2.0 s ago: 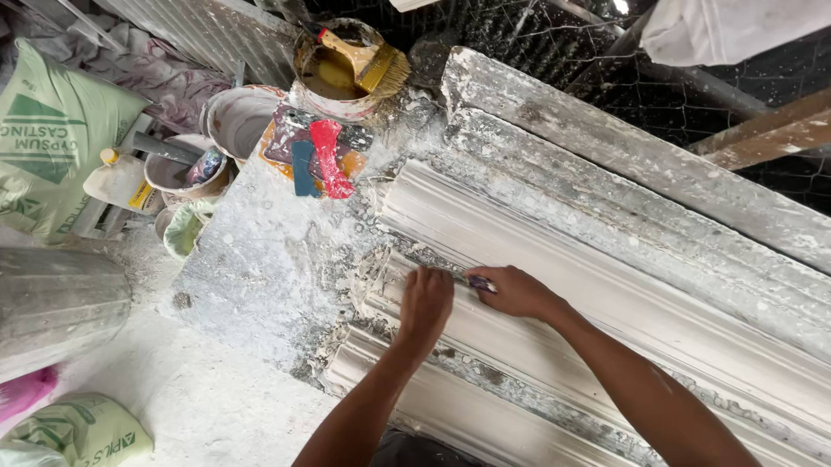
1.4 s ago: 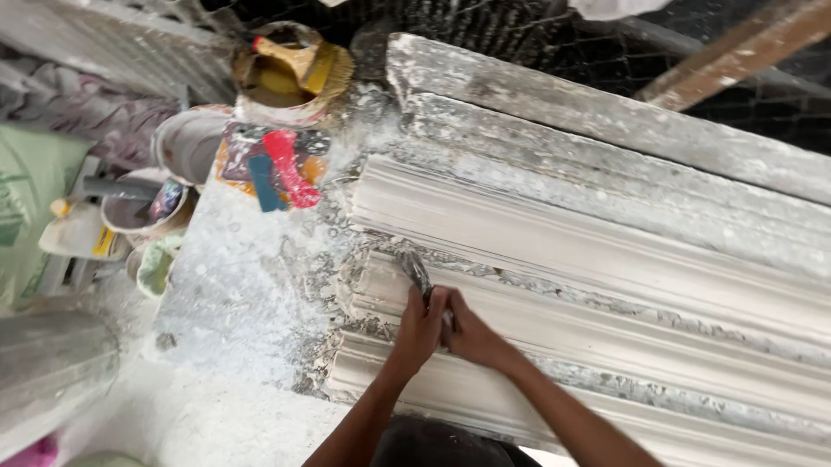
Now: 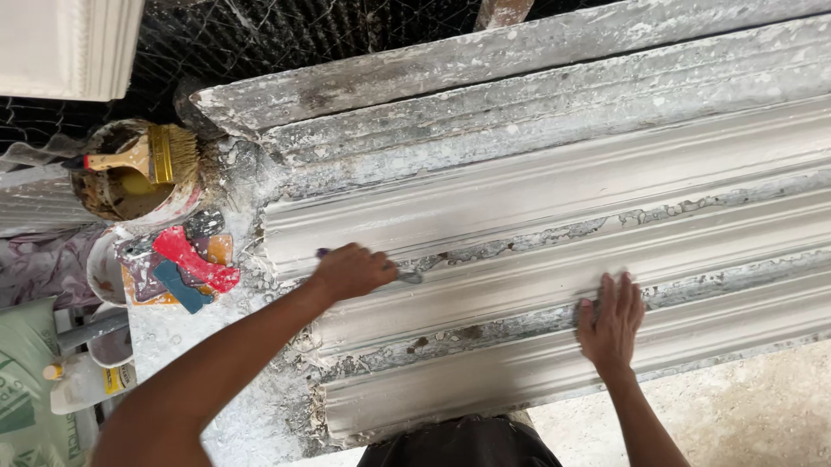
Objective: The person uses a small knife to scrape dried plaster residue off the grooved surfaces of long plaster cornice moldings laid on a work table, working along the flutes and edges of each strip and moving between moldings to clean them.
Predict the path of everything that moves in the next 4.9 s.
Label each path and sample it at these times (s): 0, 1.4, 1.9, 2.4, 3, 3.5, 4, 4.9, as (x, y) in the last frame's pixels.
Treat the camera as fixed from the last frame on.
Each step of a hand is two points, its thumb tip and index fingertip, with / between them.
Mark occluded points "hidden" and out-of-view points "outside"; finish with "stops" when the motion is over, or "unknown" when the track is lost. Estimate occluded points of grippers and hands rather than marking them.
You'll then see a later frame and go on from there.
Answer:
small knife with purple handle: (371, 266) (441, 248) (498, 236) (567, 219) (599, 210) (605, 219) (603, 215) (670, 201)
left hand: (380, 273)/(388, 269) (454, 255)/(452, 252) (516, 244)/(507, 244) (581, 227)/(574, 227) (621, 228)/(603, 223) (633, 228)/(613, 228) (622, 222)/(614, 217) (693, 210)/(671, 209)
right hand: (586, 298)/(608, 271) (586, 299)/(610, 270) (589, 298)/(615, 269) (593, 297)/(616, 269) (771, 253)/(797, 226) (779, 253)/(807, 225) (775, 252)/(802, 228) (783, 251)/(808, 226)

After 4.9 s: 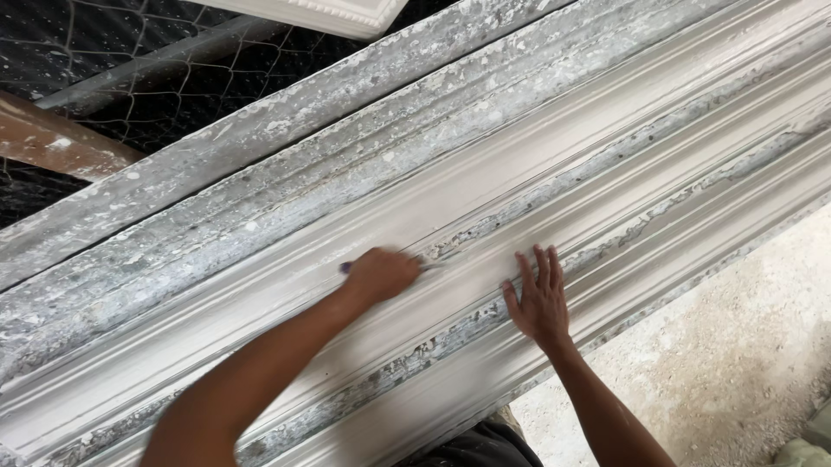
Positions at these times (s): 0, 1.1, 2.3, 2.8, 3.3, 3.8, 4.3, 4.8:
small knife with purple handle: (392, 267) (444, 246) (492, 214) (542, 184) (598, 162) (613, 154) (656, 126) (701, 101)
left hand: (413, 270)/(399, 272) (458, 254)/(454, 249) (518, 218)/(501, 216) (563, 194)/(549, 191) (611, 170)/(604, 169) (624, 160)/(619, 159) (675, 132)/(663, 133) (720, 104)/(708, 106)
right hand: (506, 283)/(521, 253) (605, 238)/(613, 206) (612, 231)/(620, 200) (640, 231)/(638, 201) (769, 145)/(775, 118) (769, 143)/(780, 114) (772, 143)/(783, 113) (783, 138)/(789, 110)

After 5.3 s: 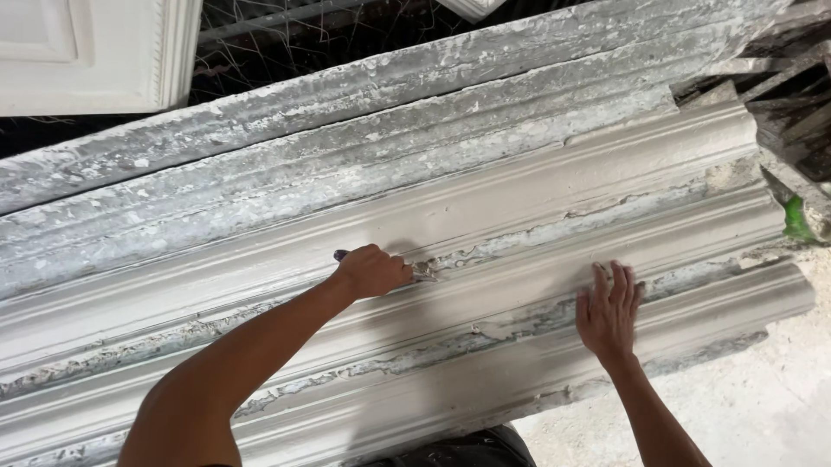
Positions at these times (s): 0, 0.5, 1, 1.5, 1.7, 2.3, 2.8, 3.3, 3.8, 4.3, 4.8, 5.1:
small knife with purple handle: (387, 266) (382, 276) (366, 284) (369, 277) (448, 256) (475, 242) (484, 251) (457, 252) (449, 264) (459, 264) (491, 250) (548, 231)
left hand: (395, 280)/(395, 278) (399, 289)/(395, 291) (381, 297)/(376, 292) (393, 288)/(386, 284) (454, 267)/(450, 268) (490, 252)/(485, 252) (494, 256)/(494, 262) (469, 260)/(467, 258) (467, 276)/(460, 269) (477, 273)/(475, 268) (507, 255)/(503, 254) (560, 236)/(557, 237)
right hand: (581, 291)/(598, 266) (567, 293)/(593, 265) (562, 297)/(592, 268) (564, 297)/(592, 268) (564, 296)/(592, 268) (566, 296)/(595, 267) (569, 295)/(598, 266) (566, 301)/(595, 270) (726, 262)/(749, 235) (723, 260)/(749, 232) stops

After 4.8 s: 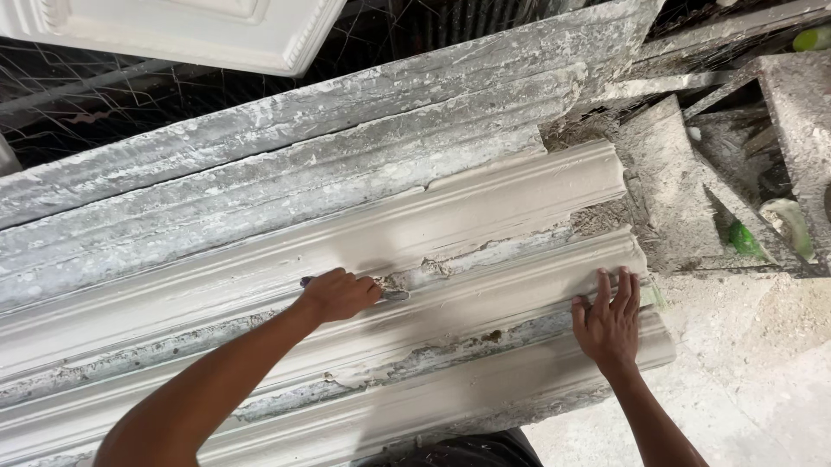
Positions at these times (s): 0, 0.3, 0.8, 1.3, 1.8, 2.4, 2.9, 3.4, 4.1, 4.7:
small knife with purple handle: (355, 288) (417, 267) (437, 262) (474, 257) (483, 250) (562, 226) (572, 216) (533, 247) outside outside
left hand: (370, 293)/(368, 291) (428, 272)/(426, 272) (441, 269)/(440, 268) (481, 261)/(475, 261) (498, 256)/(491, 256) (570, 232)/(564, 236) (592, 226)/(585, 229) (559, 249)/(554, 247) outside outside
right hand: (580, 299)/(606, 271) (579, 300)/(605, 272) (582, 298)/(608, 269) (583, 297)/(611, 269) (585, 296)/(613, 265) (586, 296)/(618, 264) (590, 294)/(619, 263) (591, 302)/(617, 270) outside outside

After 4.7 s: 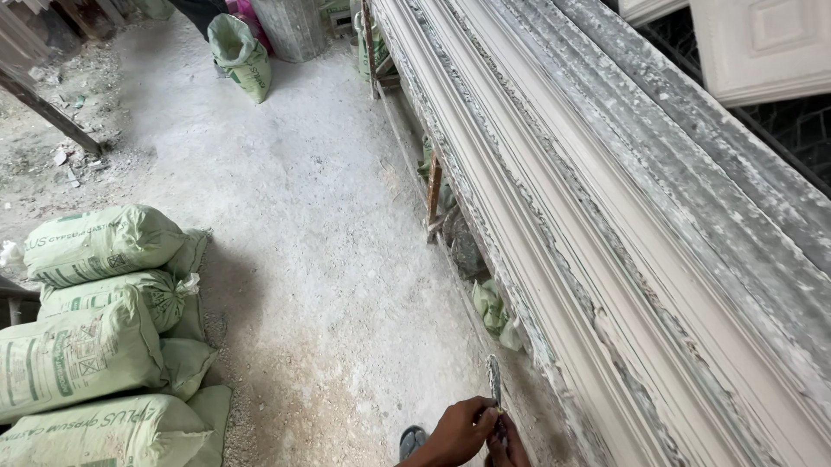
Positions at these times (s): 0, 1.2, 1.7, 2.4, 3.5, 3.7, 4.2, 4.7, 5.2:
small knife with purple handle: (496, 402) outside outside outside outside outside outside outside outside
left hand: (492, 413)/(491, 405) outside outside outside outside outside outside outside outside
right hand: (486, 426)/(496, 401) outside outside outside outside outside outside outside outside

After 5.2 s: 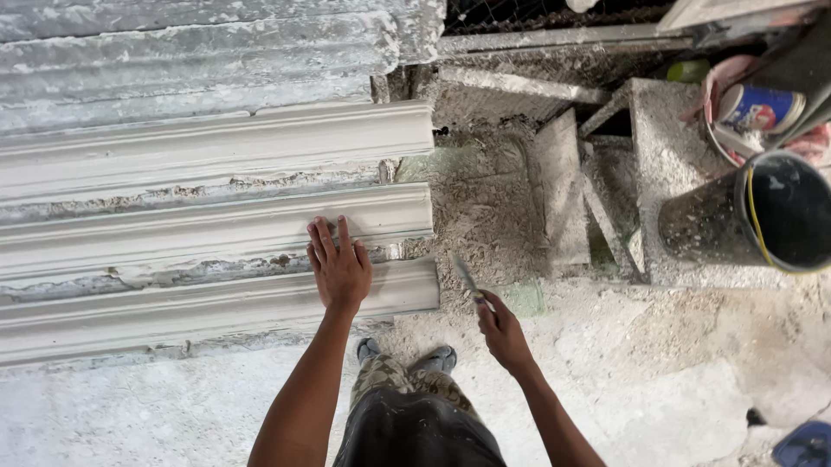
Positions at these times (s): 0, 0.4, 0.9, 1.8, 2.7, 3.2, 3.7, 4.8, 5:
small knife with purple handle: (478, 294) (478, 277) (151, 385) outside outside outside outside outside outside
left hand: (359, 242)/(339, 216) (350, 238)/(329, 213) (136, 402)/(163, 395) outside outside outside outside outside outside
right hand: (479, 306)/(478, 292) (482, 295)/(477, 293) (183, 391)/(201, 415) outside outside outside outside stops

